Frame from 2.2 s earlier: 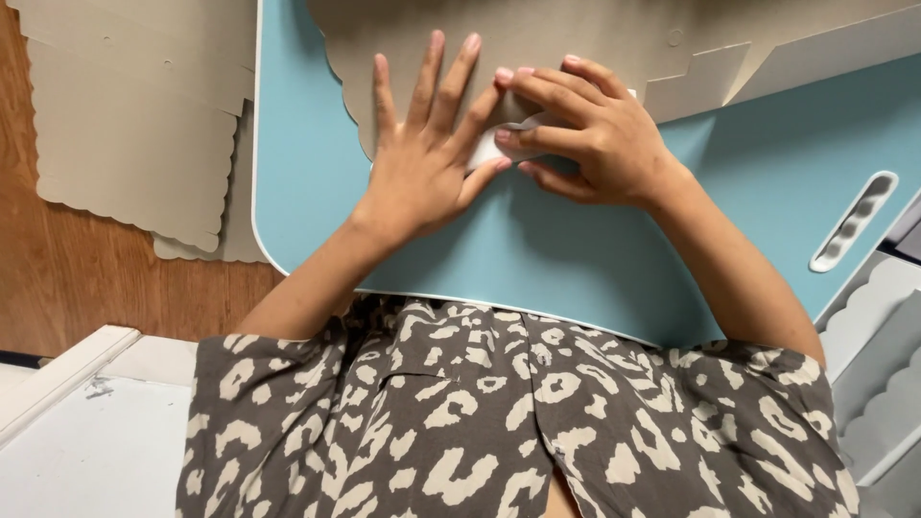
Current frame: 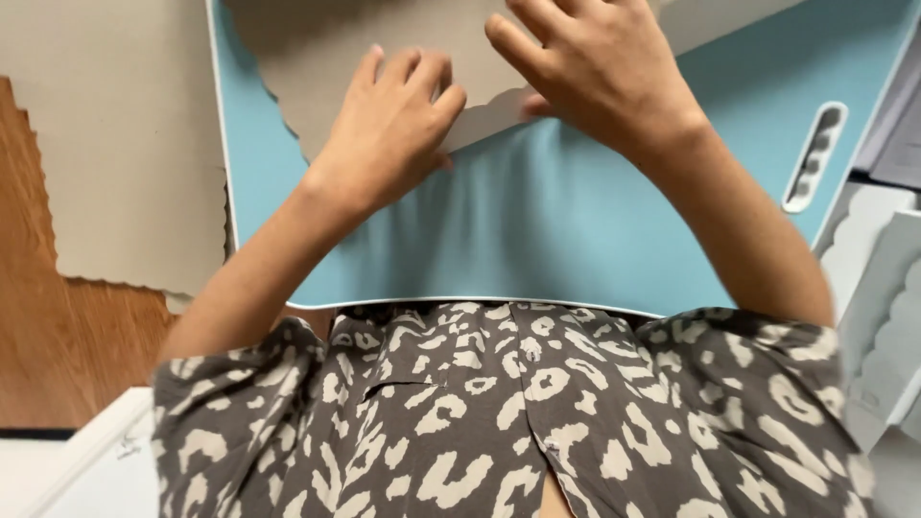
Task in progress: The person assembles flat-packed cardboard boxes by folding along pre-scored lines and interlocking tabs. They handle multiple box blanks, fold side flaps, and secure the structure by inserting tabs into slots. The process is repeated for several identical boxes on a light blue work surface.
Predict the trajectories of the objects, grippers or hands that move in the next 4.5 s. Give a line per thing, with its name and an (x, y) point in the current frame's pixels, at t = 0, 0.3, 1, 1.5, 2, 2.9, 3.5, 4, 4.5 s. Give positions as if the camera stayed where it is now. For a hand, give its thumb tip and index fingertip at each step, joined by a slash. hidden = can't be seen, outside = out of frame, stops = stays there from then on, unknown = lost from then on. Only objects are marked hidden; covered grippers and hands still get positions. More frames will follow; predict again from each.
tan and white cardboard box blank: (482, 43) (467, 38) (505, 124) (600, 27) outside (575, 83) (576, 81) (576, 80) (583, 53)
left hand: (441, 161)/(443, 108) (326, 172)/(316, 175) (301, 41)/(312, 47) unknown

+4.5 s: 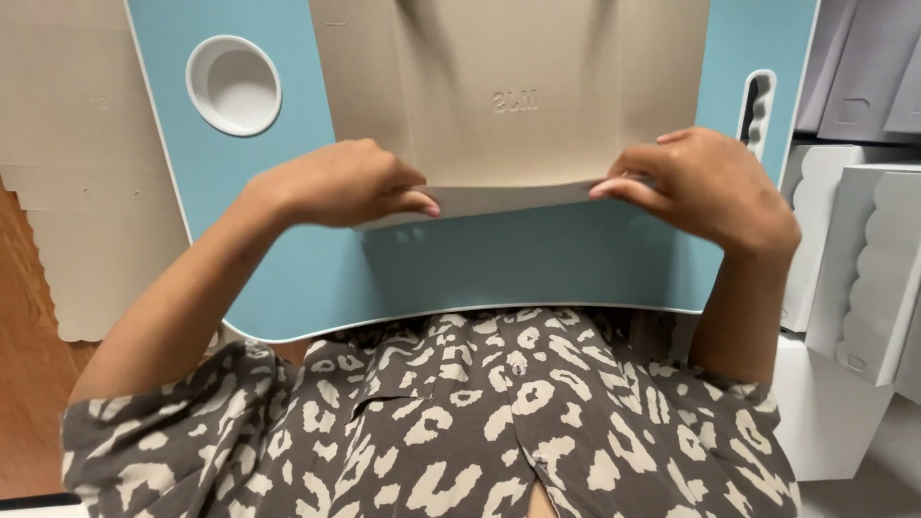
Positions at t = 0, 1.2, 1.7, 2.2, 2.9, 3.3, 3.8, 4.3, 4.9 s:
tan and white cardboard box blank: (511, 89) (484, 85) (481, 93) (528, 98) (522, 94) (515, 100) (506, 109) (501, 135) (511, 128)
left hand: (437, 212)/(384, 210) (496, 205)/(477, 110) (496, 206)/(495, 84) (437, 200)/(452, 101) (482, 187)/(468, 65) unknown
right hand: (599, 200)/(618, 187) (487, 205)/(486, 109) (482, 215)/(492, 70) (554, 202)/(595, 55) (594, 181)/(597, 43) unknown

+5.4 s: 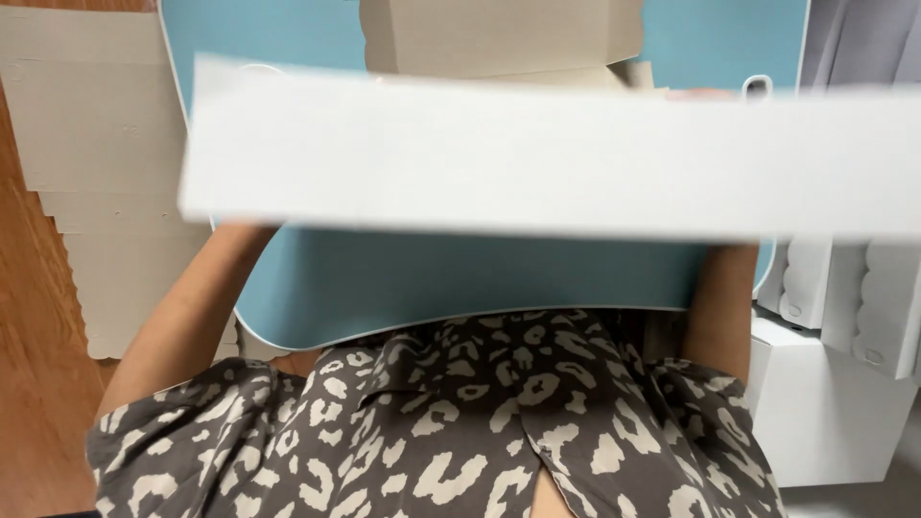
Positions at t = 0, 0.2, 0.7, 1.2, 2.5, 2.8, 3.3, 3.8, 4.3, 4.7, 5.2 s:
tan and white cardboard box blank: (511, 122) (515, 76) (513, 153) (523, 139) (512, 126) (519, 127) (507, 124) (505, 131) (502, 130) (521, 109) (521, 107)
left hand: (365, 99)/(343, 122) (353, 128)/(354, 114) (336, 283)/(401, 236) (410, 321)/(413, 301) (381, 56)/(331, 43) (394, 61)/(339, 39) (392, 57)/outside (452, 162)/(440, 100) (513, 216)/(502, 139) (510, 144)/(513, 82) (506, 84)/(521, 57)
right hand: (682, 138)/(675, 137) (722, 109)/(713, 142) (697, 256)/(628, 196) (664, 382)/(643, 291) outside (563, 128)/(558, 50) (525, 162)/(519, 97) (522, 150)/(516, 89) (513, 136)/(510, 87) (513, 156)/(503, 128) (454, 181)/(439, 183)

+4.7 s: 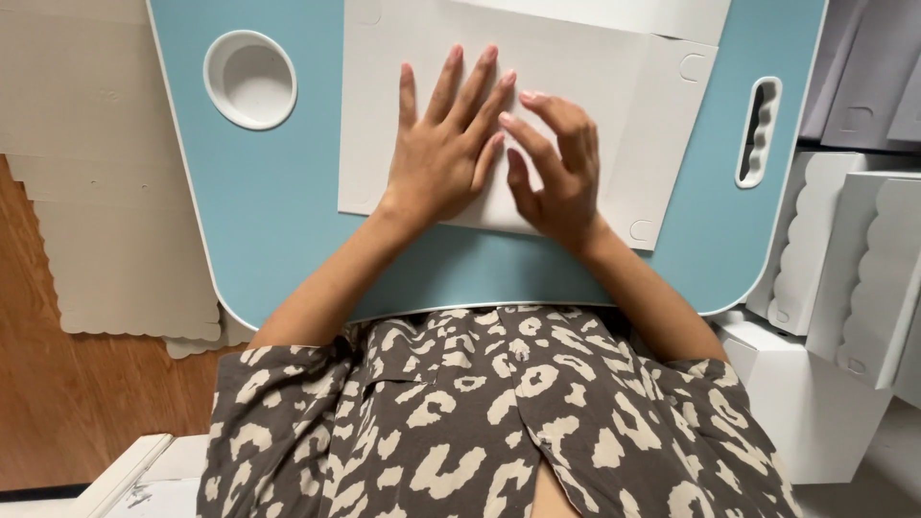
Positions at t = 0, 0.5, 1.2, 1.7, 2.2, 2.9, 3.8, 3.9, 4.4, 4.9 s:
tan and white cardboard box blank: (521, 101) (520, 98) (526, 84) (545, 82) (535, 71) (528, 78) (529, 85) (529, 88) (522, 97) (520, 89)
left hand: (507, 136)/(514, 72) (505, 75)/(522, 47) (483, 154)/(472, 179) (473, 111)/(495, 157) (500, 170)/(470, 204) (473, 232)/(473, 230) (462, 223)/(482, 221) (460, 222)/(475, 227) (385, 218)/(398, 228) (405, 222)/(387, 212)
right hand: (513, 147)/(504, 118) (450, 172)/(435, 173) (536, 82)/(544, 132) (545, 158)/(558, 209) (524, 173)/(545, 215) (529, 241)/(529, 220) (529, 242)/(526, 228) (529, 242)/(527, 231) (574, 243)/(578, 236) (600, 231)/(621, 232)

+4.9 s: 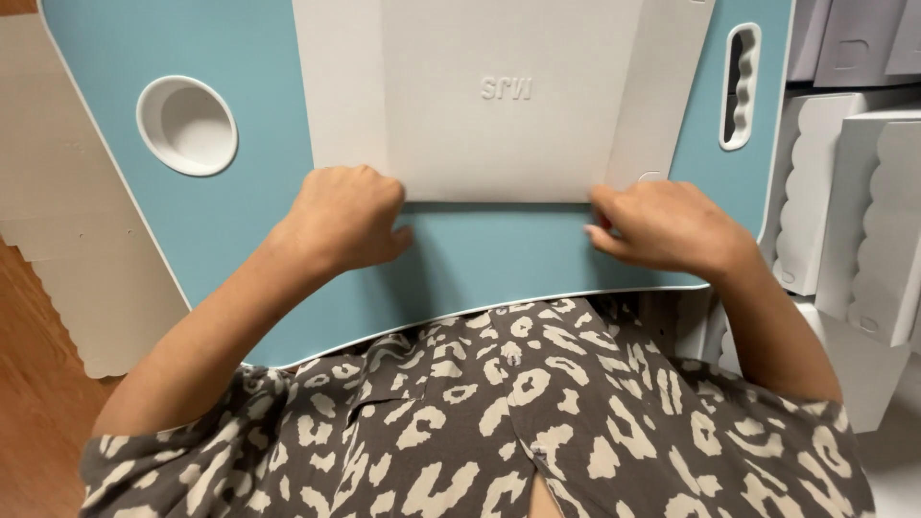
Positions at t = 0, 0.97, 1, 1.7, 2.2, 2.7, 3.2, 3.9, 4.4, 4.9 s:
tan and white cardboard box blank: (504, 79) (515, 70) (515, 70) (505, 44) (479, 96) (458, 103) (462, 96) (484, 85) (466, 137) (471, 131)
left hand: (393, 230)/(373, 221) (443, 197)/(421, 158) (436, 196)/(413, 158) (359, 103)/outside (243, 154)/(242, 144) (306, 34)/outside (327, 30)/outside (330, 132)/(378, 95) (364, 141)/(384, 70) (432, 110)/(408, 27)
right hand: (598, 225)/(619, 224) (552, 197)/(602, 174) (562, 196)/(614, 176) (697, 66)/(754, 13) (736, 172)/(731, 176) (591, 88)/outside (479, 93)/outside (428, 65)/outside (424, 53)/(379, 7) (402, 147)/(404, 42)

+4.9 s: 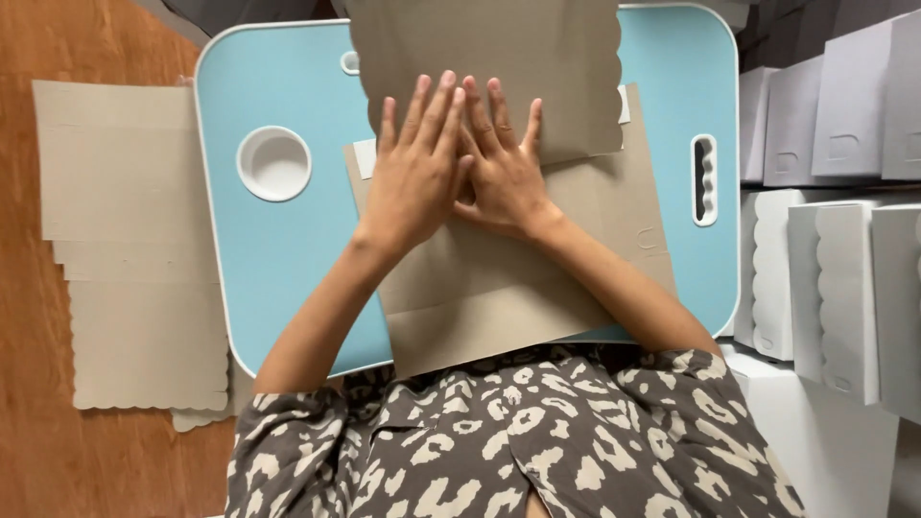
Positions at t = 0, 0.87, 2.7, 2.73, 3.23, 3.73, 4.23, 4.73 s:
tan and white cardboard box blank: (504, 173) (501, 107) hidden hidden (558, 208) (526, 238) (516, 271) (507, 279)
right hand: (440, 186)/(450, 101) (524, 58)/(590, 56) unknown

